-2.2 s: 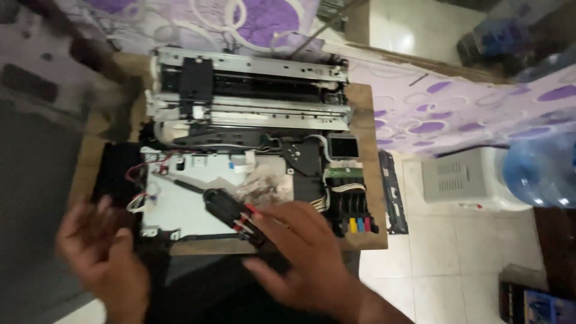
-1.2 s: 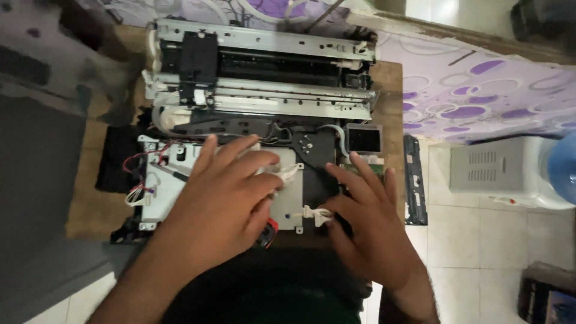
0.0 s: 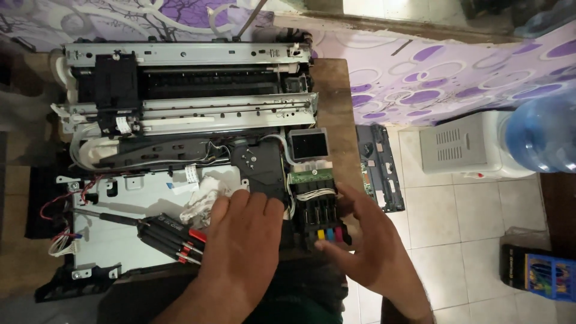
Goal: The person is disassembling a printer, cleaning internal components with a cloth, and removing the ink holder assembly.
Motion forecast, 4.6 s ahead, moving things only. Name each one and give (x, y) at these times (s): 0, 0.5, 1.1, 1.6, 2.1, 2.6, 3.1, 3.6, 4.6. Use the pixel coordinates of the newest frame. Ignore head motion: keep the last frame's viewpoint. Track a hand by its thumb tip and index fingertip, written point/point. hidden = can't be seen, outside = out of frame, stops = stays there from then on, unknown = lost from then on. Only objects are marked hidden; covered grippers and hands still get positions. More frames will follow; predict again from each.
left hand: (267, 223)/(274, 223) (273, 212)/(273, 219) (232, 199)/(232, 151) (227, 195)/(234, 151) (229, 199)/(225, 155) (229, 198)/(225, 156) (232, 200)/(225, 155) (232, 200)/(229, 156) (232, 197)/(231, 152)
right hand: (317, 247)/(337, 184) (318, 236)/(332, 191) (309, 189)/(316, 156) (281, 141)/(287, 146) (273, 138)/(278, 143) (266, 143)/(269, 150) (261, 158)/(262, 160) (265, 163)/(265, 158) (263, 146)/(260, 141)

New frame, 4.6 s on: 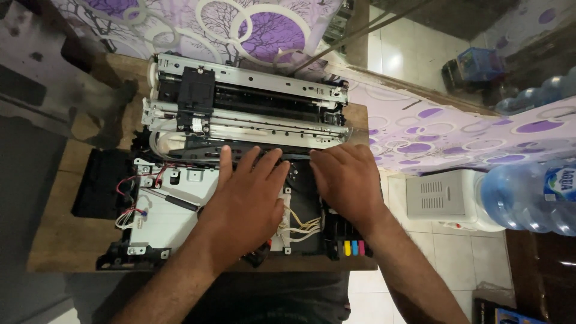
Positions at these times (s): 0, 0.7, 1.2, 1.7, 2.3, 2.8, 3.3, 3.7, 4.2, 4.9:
black ink holder assembly with colored tabs: (344, 230) (344, 230) (344, 230) (349, 223) (366, 210) (378, 209) (395, 208) (390, 211) (378, 204) (358, 190)
left hand: (283, 200)/(287, 163) (290, 191)/(308, 158) (315, 158)/(315, 179) (311, 158)/(312, 176) (301, 152)/(311, 170) (331, 170)/(328, 158) (328, 222)/(326, 216) (333, 247)/(316, 242) (320, 227)/(310, 228) (315, 216)/(309, 221)
right hand: (313, 162)/(311, 158) (376, 227)/(377, 202) (359, 262)/(360, 245) (360, 253)/(370, 254) (391, 235)/(395, 238) (384, 187)/(382, 182) (424, 187)/(426, 183) (426, 196)/(427, 191) (398, 215)/(403, 220) (379, 207)/(382, 214)

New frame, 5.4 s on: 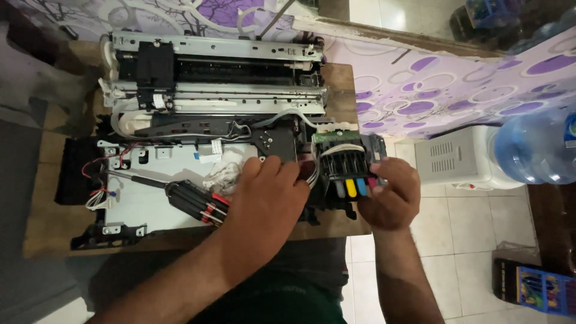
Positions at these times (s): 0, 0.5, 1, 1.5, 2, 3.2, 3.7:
black ink holder assembly with colored tabs: (345, 167) (343, 167) (340, 169) (339, 168) (339, 168) (278, 163) (255, 155)
left hand: (292, 186)/(290, 198) (277, 184)/(277, 206) (285, 189)/(278, 208) (296, 186)/(277, 201) (279, 188)/(280, 196) (233, 195)/(207, 137) (277, 192)/(199, 123)
right hand: (362, 187)/(367, 192) (361, 187)/(368, 190) (361, 185)/(366, 192) (360, 185)/(365, 192) (359, 186)/(363, 190) (302, 125)/(312, 130) (284, 115)/(292, 120)

